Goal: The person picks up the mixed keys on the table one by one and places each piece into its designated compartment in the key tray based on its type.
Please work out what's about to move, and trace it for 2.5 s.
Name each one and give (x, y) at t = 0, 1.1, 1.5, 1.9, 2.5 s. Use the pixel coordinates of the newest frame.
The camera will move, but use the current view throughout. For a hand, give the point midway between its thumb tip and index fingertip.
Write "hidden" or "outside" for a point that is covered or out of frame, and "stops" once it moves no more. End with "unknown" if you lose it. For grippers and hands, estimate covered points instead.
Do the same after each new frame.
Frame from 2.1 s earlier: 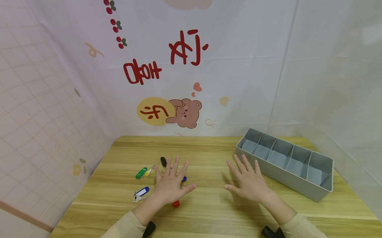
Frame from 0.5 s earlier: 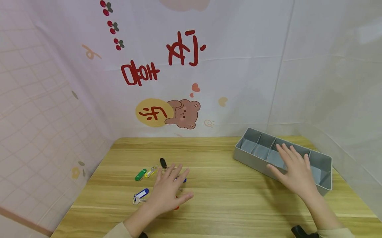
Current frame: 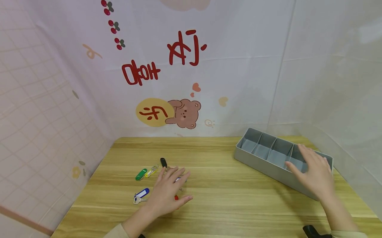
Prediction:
left hand: (192, 186) (170, 180) (160, 175) (151, 172) (146, 171)
right hand: (296, 154) (327, 159) (331, 159) (336, 161) (338, 165)

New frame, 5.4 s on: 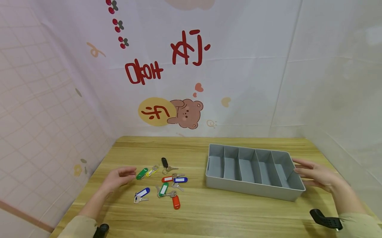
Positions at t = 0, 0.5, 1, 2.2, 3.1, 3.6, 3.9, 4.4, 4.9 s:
gray five-compartment tray: hidden (247, 172) (241, 173) (233, 175) stops
left hand: (135, 174) (136, 175) (137, 174) (140, 176) (140, 178) (139, 176) (139, 176) (139, 174) (143, 170)

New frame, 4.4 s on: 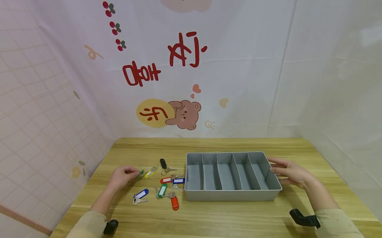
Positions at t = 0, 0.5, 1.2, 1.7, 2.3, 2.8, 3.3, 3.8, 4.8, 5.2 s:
key with green tag: (141, 174) (142, 175) (150, 170) (158, 168) (171, 163) (182, 158) (199, 157) (215, 156) (241, 167) (252, 165)
left hand: (138, 175) (141, 171) (150, 166) (158, 162) (170, 158) (184, 154) (200, 151) (216, 150) (245, 159) (256, 158)

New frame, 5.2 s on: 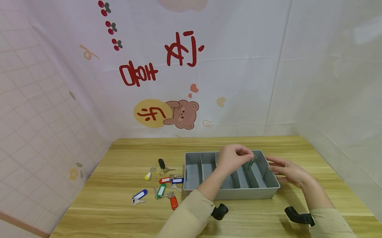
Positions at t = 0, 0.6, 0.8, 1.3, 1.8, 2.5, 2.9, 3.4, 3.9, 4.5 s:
key with green tag: (251, 163) (258, 166) (259, 167) (260, 167) (258, 177) stops
left hand: (254, 157) (261, 159) (262, 160) (261, 161) (261, 156) (263, 160) (263, 164) (255, 167) (243, 166) (227, 162)

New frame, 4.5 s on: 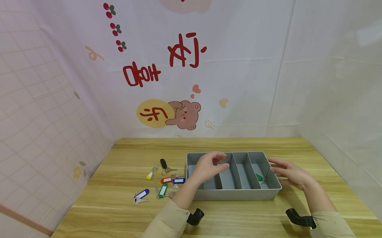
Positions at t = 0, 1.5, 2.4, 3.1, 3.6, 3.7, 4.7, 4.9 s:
left hand: (228, 162) (181, 163) (168, 176) (163, 185) (165, 192) (164, 193) stops

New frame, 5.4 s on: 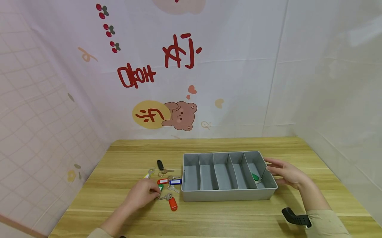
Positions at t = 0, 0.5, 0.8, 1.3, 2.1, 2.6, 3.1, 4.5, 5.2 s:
key with green tag: (159, 189) (157, 190) (156, 191) (158, 191) (165, 188) (174, 184) (184, 180) (226, 180) (241, 177)
left hand: (159, 196) (158, 193) (158, 192) (160, 189) (166, 183) (174, 178) (187, 174) (229, 172) (246, 169)

